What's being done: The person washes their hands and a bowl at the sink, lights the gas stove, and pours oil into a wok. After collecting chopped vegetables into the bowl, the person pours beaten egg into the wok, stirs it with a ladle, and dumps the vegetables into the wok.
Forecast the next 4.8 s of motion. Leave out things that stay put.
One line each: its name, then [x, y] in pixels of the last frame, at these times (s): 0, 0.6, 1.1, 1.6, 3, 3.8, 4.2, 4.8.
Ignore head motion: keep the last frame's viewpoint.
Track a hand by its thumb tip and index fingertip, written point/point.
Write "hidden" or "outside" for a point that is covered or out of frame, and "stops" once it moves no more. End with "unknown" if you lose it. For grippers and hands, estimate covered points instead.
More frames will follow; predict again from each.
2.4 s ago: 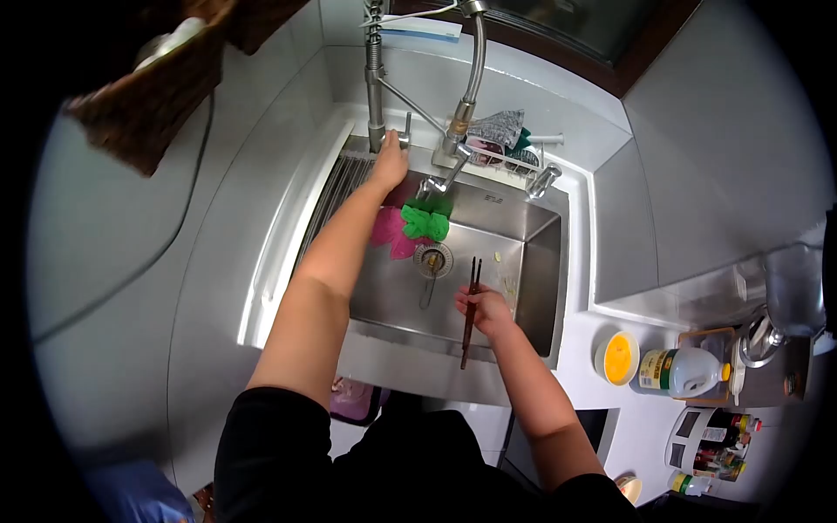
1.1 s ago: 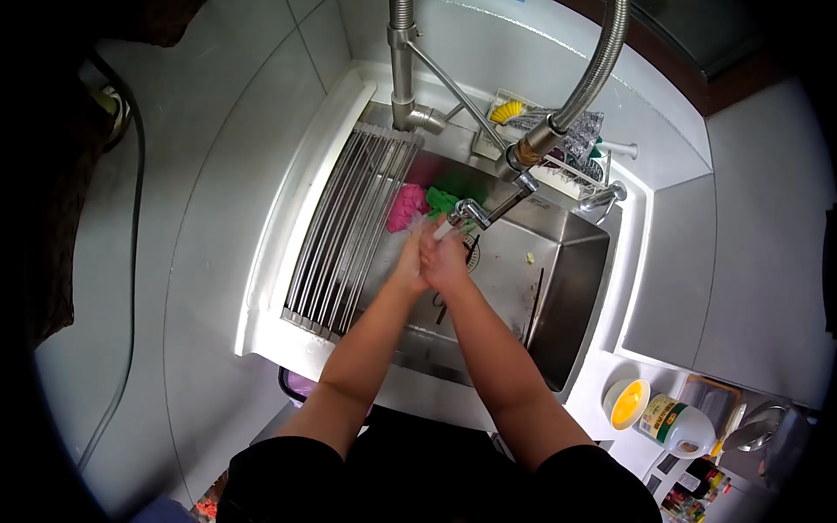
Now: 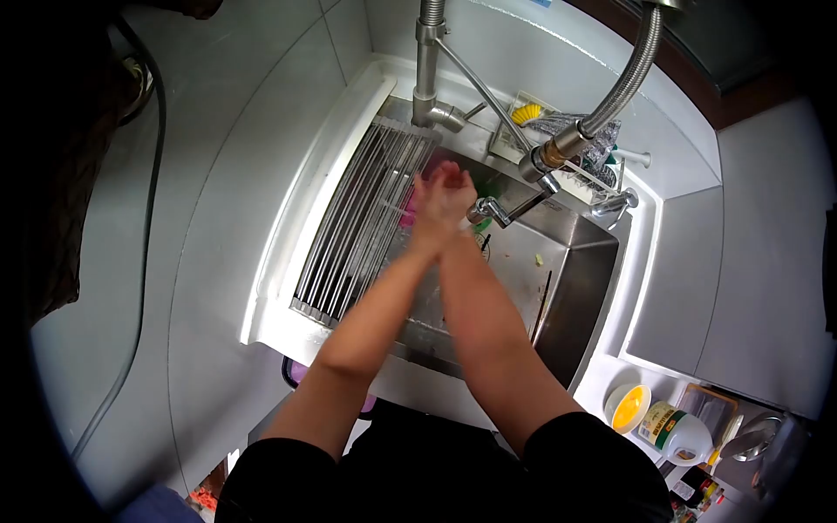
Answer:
cream bowl with handle: outside outside outside outside outside outside [623, 490] [629, 479]
left hand: [467, 223]/[468, 192] [473, 245]/[486, 238] [501, 277]/[478, 242] [490, 258]/[455, 220] [514, 363]/[505, 329] outside/[563, 516] [601, 498]/[600, 486] [579, 512]/[586, 496]
right hand: [463, 171]/[452, 169] [469, 133]/[460, 139] [491, 138]/[482, 141] [483, 150]/[474, 151] [532, 438]/[539, 423] outside outside outside

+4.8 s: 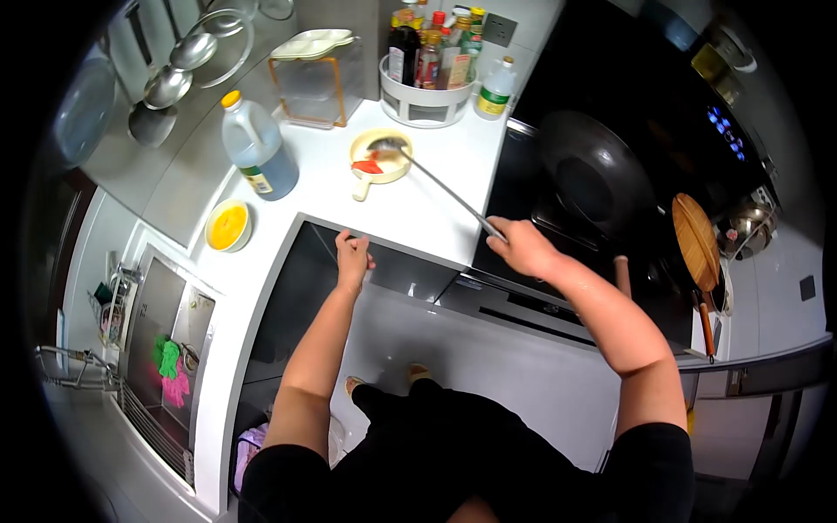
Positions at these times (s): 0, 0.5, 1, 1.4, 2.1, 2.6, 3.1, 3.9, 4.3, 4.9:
long steel ladle: [442, 187] [424, 192] [429, 219] [446, 212] [452, 179] stops
black wok with wooden handle: [594, 174] [594, 174] [594, 174] [597, 178] [599, 181] [602, 177] [572, 185] [191, 342] [134, 335] [109, 317]
left hand: [366, 238]/[350, 232] [392, 278]/[380, 263] [462, 258]/[445, 236] [467, 237]/[457, 218] [473, 204]/[457, 184] [571, 255]/[569, 258] [620, 334]/[622, 331] [309, 418]/[334, 390] [192, 389]/[201, 377] [184, 390]/[177, 387]
right hand: [492, 238]/[492, 228] [472, 251]/[472, 234] [606, 322]/[588, 325] [642, 316]/[616, 313] [636, 304]/[616, 299] [627, 298]/[622, 303] [608, 357]/[609, 352] [346, 454]/[337, 439] [218, 435]/[213, 423] [215, 404]/[195, 375]

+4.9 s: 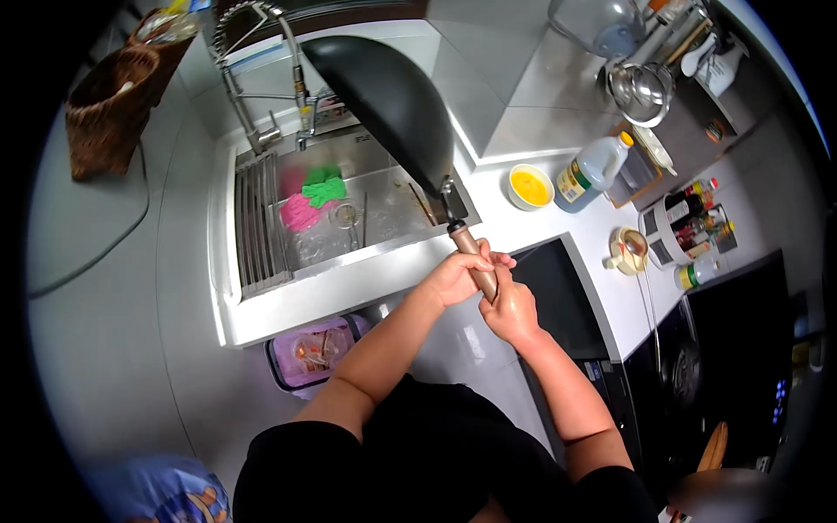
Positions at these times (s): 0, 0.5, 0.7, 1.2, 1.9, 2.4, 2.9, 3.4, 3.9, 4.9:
black wok with wooden handle: [386, 111] [384, 139] [403, 168] [579, 263] [724, 395] [722, 381] [705, 367] stops
left hand: [489, 266]/[482, 256] [490, 303]/[487, 285] [502, 322]/[500, 303] [589, 430]/[594, 418] [680, 447]/[678, 442] [690, 422]/[676, 428] [659, 346]/[660, 337] [646, 349]/[642, 343] [634, 348]/[639, 339] [654, 330]/[650, 323]
right hand: [488, 299]/[495, 263] [496, 319]/[508, 295] [512, 332]/[521, 309] [574, 429]/[593, 415] [671, 450]/[670, 448] [679, 434]/[674, 429] [620, 429]/[613, 426] [621, 431]/[619, 425] [620, 429]/[619, 425] [624, 425]/[624, 424]

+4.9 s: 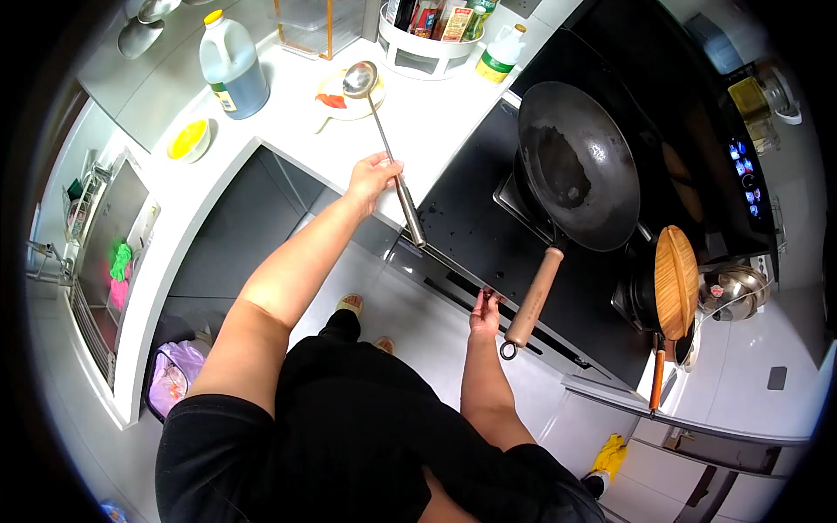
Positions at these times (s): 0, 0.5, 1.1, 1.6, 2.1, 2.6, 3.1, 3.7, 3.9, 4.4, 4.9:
long steel ladle: [387, 149] [384, 152] [384, 151] [394, 158] [396, 159] [397, 163] [399, 164] [399, 164] [399, 164] [399, 160] [397, 152]
left hand: [402, 164]/[397, 158] [397, 174]/[394, 166] [392, 185]/[385, 167] [398, 182]/[390, 169] stops
right hand: [498, 295]/[499, 292] [494, 294]/[498, 291] [486, 293]/[503, 300] [492, 300]/[502, 297] [501, 297]/[489, 291] [503, 298]/[481, 293] [502, 298]/[500, 289] [490, 292]/[492, 291] [489, 291]/[492, 292] [490, 292]/[491, 291] [548, 316]/[510, 307]

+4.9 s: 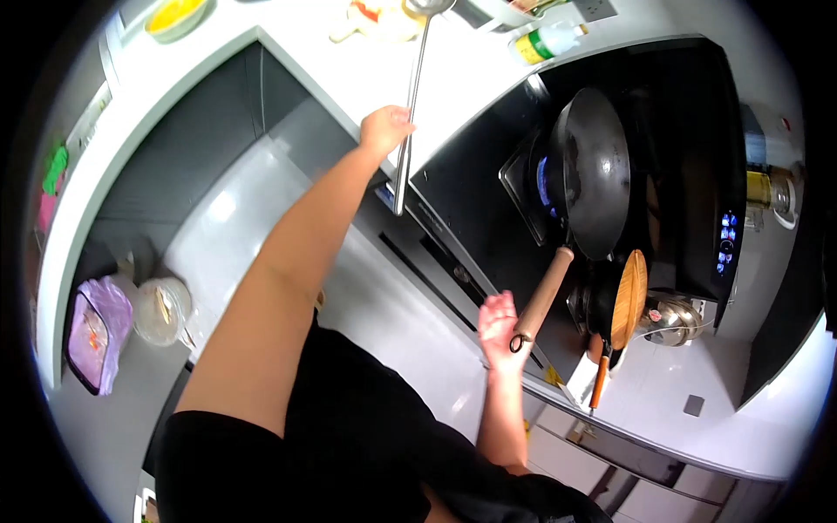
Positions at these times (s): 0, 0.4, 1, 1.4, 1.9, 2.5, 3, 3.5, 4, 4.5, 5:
red tomato scraps: [366, 12] [366, 12] [366, 12] [375, 10] [372, 26] [181, 32] hidden [67, 395] [73, 367] hidden hidden
left hand: [414, 127]/[408, 115] [415, 125]/[407, 113] [416, 103]/[397, 96] [389, 12]/[393, 4] [376, 23]/[372, 18] [198, 33]/[201, 26] unknown
right hand: [544, 312]/[509, 296] [561, 311]/[553, 296] [442, 283]/[445, 278] [414, 165]/[425, 159] [439, 233]/[442, 234] [420, 240]/[422, 239] [406, 260]/[406, 255] [451, 278]/[446, 280] [452, 256]/[449, 258] [400, 213]/[429, 205] [400, 192]/[427, 183]

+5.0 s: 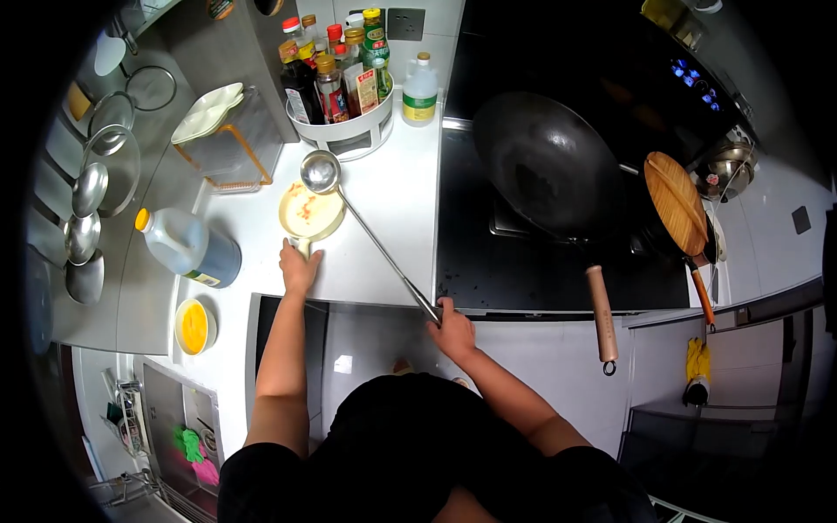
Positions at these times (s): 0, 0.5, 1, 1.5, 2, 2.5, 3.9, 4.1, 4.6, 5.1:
long steel ladle: [377, 242] [367, 228] [360, 219] [366, 223] stops
left hand: [319, 254]/[285, 240] [323, 258]/[293, 242] [332, 282]/[306, 262] [387, 296]/[379, 270] [393, 276]/[390, 278] [388, 238]/[377, 220] [396, 373]/[390, 365] [379, 431]/[368, 424] [397, 408]/[391, 421] [361, 340]/[345, 324]
right hand: [432, 324]/[444, 302] [430, 295]/[432, 283] [413, 294]/[416, 270] [425, 307]/[428, 279] [517, 361]/[524, 352] [630, 317]/[596, 317] [573, 419]/[576, 413] [531, 413]/[536, 406] [680, 286]/[683, 288] [693, 137]/[693, 138]

